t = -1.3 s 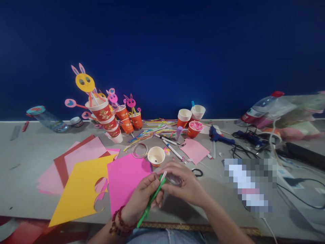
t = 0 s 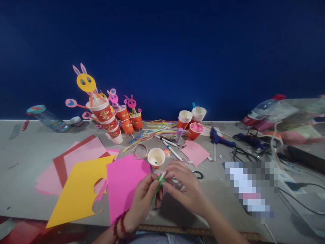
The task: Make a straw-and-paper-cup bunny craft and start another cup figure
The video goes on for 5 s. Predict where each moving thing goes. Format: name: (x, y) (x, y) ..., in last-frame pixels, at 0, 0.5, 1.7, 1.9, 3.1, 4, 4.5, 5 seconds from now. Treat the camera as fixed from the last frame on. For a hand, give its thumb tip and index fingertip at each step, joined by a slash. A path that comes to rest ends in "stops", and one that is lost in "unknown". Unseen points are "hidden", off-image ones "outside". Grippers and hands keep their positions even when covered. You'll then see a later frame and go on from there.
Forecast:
bundle of green and pale pink straws: (158, 186) (157, 195) (159, 182) (157, 177) (155, 181) (156, 193) (154, 195) (157, 182)
small roll of clear tape: (176, 183) (175, 181) (172, 180) (170, 181) (169, 179) (169, 181) (170, 182) (172, 181)
left hand: (160, 178)/(160, 188) (159, 182)/(161, 188) (160, 186)/(164, 178) (158, 186)/(159, 177) (153, 181)/(157, 185) (157, 178)/(163, 190) (155, 178)/(157, 184) (156, 185)/(158, 173)
right hand: (164, 182)/(165, 183) (162, 186)/(160, 179) (162, 180)/(161, 178) (157, 184)/(159, 173) (162, 179)/(161, 173) (162, 180)/(156, 176) (162, 182)/(157, 175) (163, 179)/(160, 177)

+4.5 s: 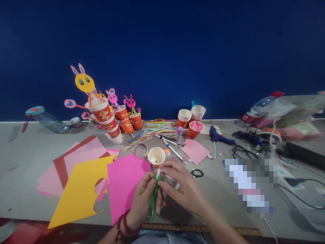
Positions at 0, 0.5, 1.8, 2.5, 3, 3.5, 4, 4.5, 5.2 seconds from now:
bundle of green and pale pink straws: (154, 194) (158, 180) (156, 178) (155, 185) (156, 189) (156, 197) (156, 201) (157, 203) (154, 201)
small roll of clear tape: (170, 181) (172, 180) (166, 178) (166, 182) (166, 182) (167, 181) (168, 179) (167, 176) (159, 171)
black-handled scissors: (195, 174) (195, 174) (195, 174) (195, 174) (195, 174) (195, 174) (195, 174) (195, 174) (188, 178)
left hand: (155, 177)/(157, 183) (157, 184)/(158, 172) (153, 184)/(152, 174) (152, 179)/(156, 176) (153, 175)/(158, 180) (152, 174)/(156, 182) (152, 177)/(157, 187) (158, 183)/(157, 186) (149, 179)/(147, 177)
right hand: (162, 181)/(157, 174) (163, 178)/(161, 176) (156, 180)/(157, 170) (153, 190)/(156, 175) (153, 190)/(156, 176) (157, 186)/(157, 172) (161, 181)/(159, 170) (159, 183)/(158, 167) (188, 180)/(190, 175)

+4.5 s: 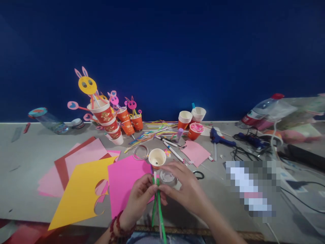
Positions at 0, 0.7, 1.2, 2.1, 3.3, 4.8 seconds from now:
bundle of green and pale pink straws: (158, 205) (155, 202) (150, 203) (162, 199) (164, 202) (167, 200)
small roll of clear tape: (168, 178) (161, 172) (155, 172) (155, 169) (161, 170) (174, 173)
black-handled scissors: (197, 176) (189, 180) (193, 184) (179, 211) (174, 211) hidden
left hand: (159, 185)/(158, 188) (150, 181)/(148, 179) (146, 179)/(145, 175) (149, 181)/(148, 178) (154, 181)/(152, 175) (167, 190)/(165, 190)
right hand: (159, 185)/(159, 169) (189, 182)/(191, 177) (201, 191)/(199, 189) (185, 237)/(185, 219) (176, 221)/(181, 216) (177, 183)/(175, 176)

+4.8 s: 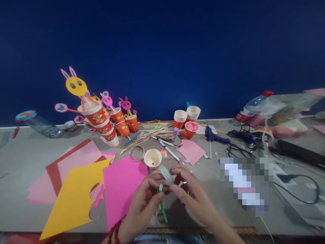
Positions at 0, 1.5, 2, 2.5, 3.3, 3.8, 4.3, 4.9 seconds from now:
bundle of green and pale pink straws: (162, 202) (161, 202) (161, 204) (156, 200) (154, 202) (159, 200) (161, 197) (164, 197)
small roll of clear tape: (166, 175) (167, 176) (200, 141) stops
left hand: (161, 192)/(160, 191) (155, 188)/(153, 187) (159, 182)/(156, 182) (156, 179)/(154, 176) (159, 180)/(156, 180) (162, 181)/(159, 183) (164, 187)/(160, 187) (164, 190)/(162, 189)
right hand: (172, 184)/(170, 176) (172, 182)/(170, 182) (200, 141)/(203, 141) (187, 150)/(186, 150) (158, 185)/(161, 184) (160, 177)/(164, 180) (162, 175)/(165, 176) (161, 175)/(166, 180)

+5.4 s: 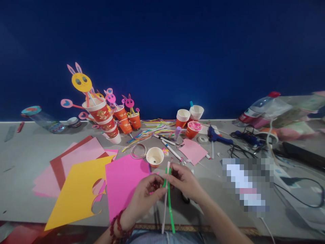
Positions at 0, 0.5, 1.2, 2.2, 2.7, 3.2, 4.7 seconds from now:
bundle of green and pale pink straws: (167, 195) (165, 194) (165, 191) (163, 192) (167, 188) (183, 173) (188, 177)
red paper cup with white inside: (155, 158) (155, 158) (155, 158) (155, 158) (155, 158) (155, 158) (152, 146)
left hand: (167, 187)/(164, 187) (170, 191)/(168, 193) (175, 196)/(171, 196) (176, 209)/(173, 200) (164, 193)/(164, 201) (142, 181)/(145, 183) (156, 155)/(153, 141)
right hand: (163, 174)/(168, 179) (161, 174)/(166, 179) (162, 173)/(168, 177) (162, 172)/(166, 175) (168, 168)/(172, 174) (188, 157)/(190, 164) (191, 160)/(195, 168)

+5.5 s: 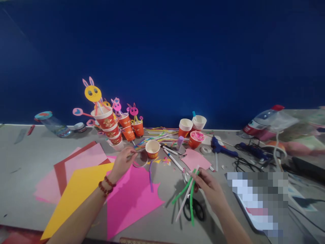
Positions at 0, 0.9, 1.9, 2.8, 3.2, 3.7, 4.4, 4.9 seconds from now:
bundle of green and pale pink straws: (188, 191) (181, 196) (182, 195) (180, 194) (173, 189) (168, 189) (198, 174) (173, 183)
red paper cup with white inside: (152, 149) (152, 149) (152, 149) (152, 149) (152, 149) (152, 149) (159, 177) (160, 185)
short purple straw piece: (151, 182) (147, 169) hidden (138, 157) stops
left hand: (136, 153)/(137, 153) (144, 185)/(148, 184) (136, 164)/(142, 164) (149, 190)/(153, 191) (147, 181)/(150, 185) (155, 169)/(153, 157) (156, 188)/(159, 163) (159, 199)/(160, 168)
right hand: (191, 173)/(195, 181) (184, 175)/(188, 183) (186, 176)/(189, 183) (183, 174)/(188, 183) (176, 169)/(180, 175) (170, 169)/(172, 174) (211, 169)/(209, 166) (177, 184)/(173, 183)

